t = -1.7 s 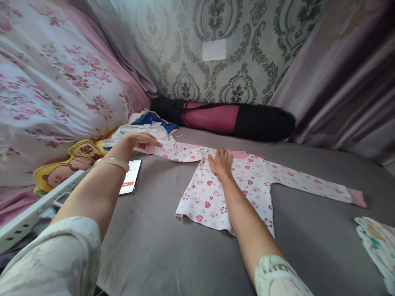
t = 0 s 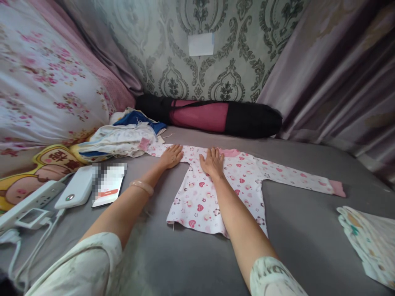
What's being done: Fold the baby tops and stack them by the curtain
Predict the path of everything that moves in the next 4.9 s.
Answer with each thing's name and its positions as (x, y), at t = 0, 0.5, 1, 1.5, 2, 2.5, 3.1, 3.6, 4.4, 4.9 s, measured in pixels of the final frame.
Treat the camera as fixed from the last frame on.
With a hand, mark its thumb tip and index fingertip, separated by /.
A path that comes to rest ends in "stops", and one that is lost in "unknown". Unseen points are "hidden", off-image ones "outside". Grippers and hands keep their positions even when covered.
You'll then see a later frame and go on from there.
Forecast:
left hand: (182, 153)/(182, 147) (167, 149)/(166, 143) (198, 173)/(200, 166) (267, 253)/(257, 239) (272, 245)/(264, 246) (283, 262)/(271, 255) (171, 196)/(170, 194) (183, 208)/(174, 213) (168, 209)/(164, 204) (207, 202)/(206, 185)

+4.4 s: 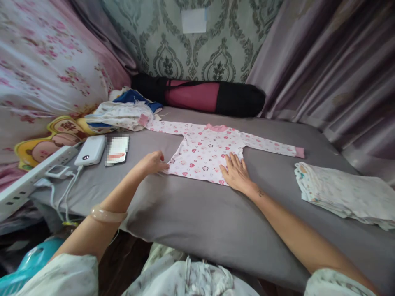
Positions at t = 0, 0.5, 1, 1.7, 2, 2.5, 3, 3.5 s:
left hand: (168, 166)/(164, 163) (199, 162)/(198, 152) (201, 158)/(199, 152) (204, 148)/(200, 142) (207, 138)/(207, 137) (211, 134)/(211, 128) (211, 134)/(212, 129) (199, 133)/(195, 128)
right hand: (222, 166)/(226, 156) (212, 168)/(213, 157) (214, 164)/(215, 155) (228, 153)/(235, 148) (223, 140)/(225, 139) (219, 134)/(221, 129) (213, 134)/(215, 128) (233, 133)/(236, 130)

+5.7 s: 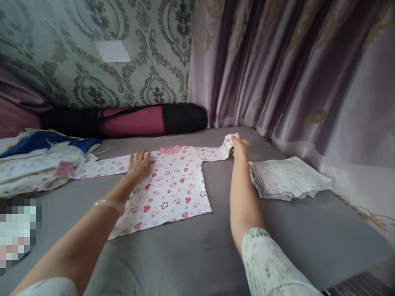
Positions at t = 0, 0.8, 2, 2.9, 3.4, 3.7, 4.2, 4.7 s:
left hand: (152, 161)/(151, 154) (202, 157)/(200, 151) (175, 147)/(175, 146) (165, 161)/(167, 155) (153, 153)/(152, 147) (152, 156)/(148, 148) (152, 159)/(151, 152) (158, 156)/(159, 150)
right hand: (231, 137)/(232, 138) (244, 128)/(246, 131) (208, 124)/(209, 127) (208, 129)/(198, 136) (212, 133)/(202, 137) (199, 144)/(195, 142) (192, 155)/(192, 149) (187, 154)/(187, 148)

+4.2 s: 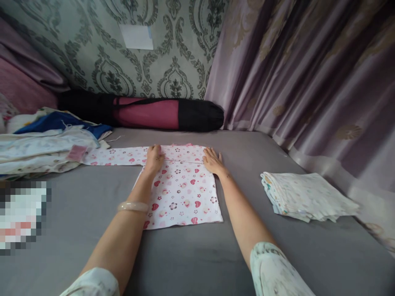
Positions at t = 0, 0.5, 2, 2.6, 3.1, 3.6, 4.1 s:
left hand: (162, 155)/(162, 147) (170, 153)/(170, 146) (172, 154)/(167, 148) (169, 151)/(164, 144) (169, 154)/(162, 148) unknown
right hand: (204, 156)/(203, 150) (199, 154)/(199, 148) (189, 153)/(196, 146) (196, 151)/(202, 145) (198, 152)/(205, 147) (197, 150)/(202, 144) (152, 158)/(157, 149)

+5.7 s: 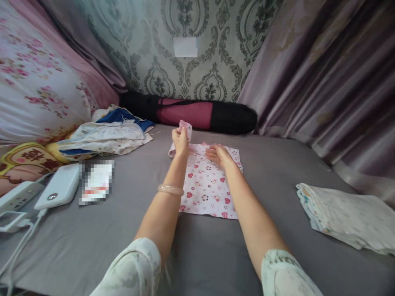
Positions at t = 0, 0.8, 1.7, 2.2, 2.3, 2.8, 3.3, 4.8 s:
right hand: (215, 143)/(208, 145) (219, 147)/(217, 145) (235, 153)/(233, 153) (220, 150)/(219, 143) (213, 152)/(212, 145) (210, 155)/(209, 150) (217, 153)/(218, 148) (224, 152)/(227, 147)

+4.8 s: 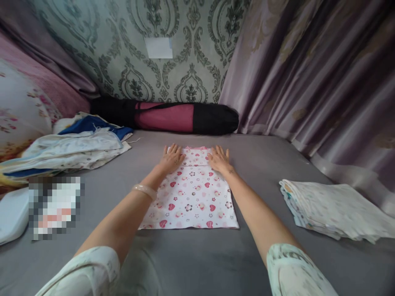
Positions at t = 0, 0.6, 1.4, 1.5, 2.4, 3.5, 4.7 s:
white baby top with pink hearts and cuffs: (194, 185) (194, 185) (194, 185) (194, 185) (194, 185) (191, 198) (190, 193)
left hand: (184, 155)/(182, 148) (194, 158)/(195, 151) (186, 160)/(183, 152) (186, 160)/(183, 152) (171, 164)/(169, 155) (147, 217)/(136, 218) (144, 204)/(145, 187)
right hand: (208, 154)/(211, 149) (198, 156)/(197, 149) (200, 160)/(201, 151) (200, 159)/(201, 152) (216, 163)/(217, 154) (233, 222)/(226, 209) (236, 215)/(233, 215)

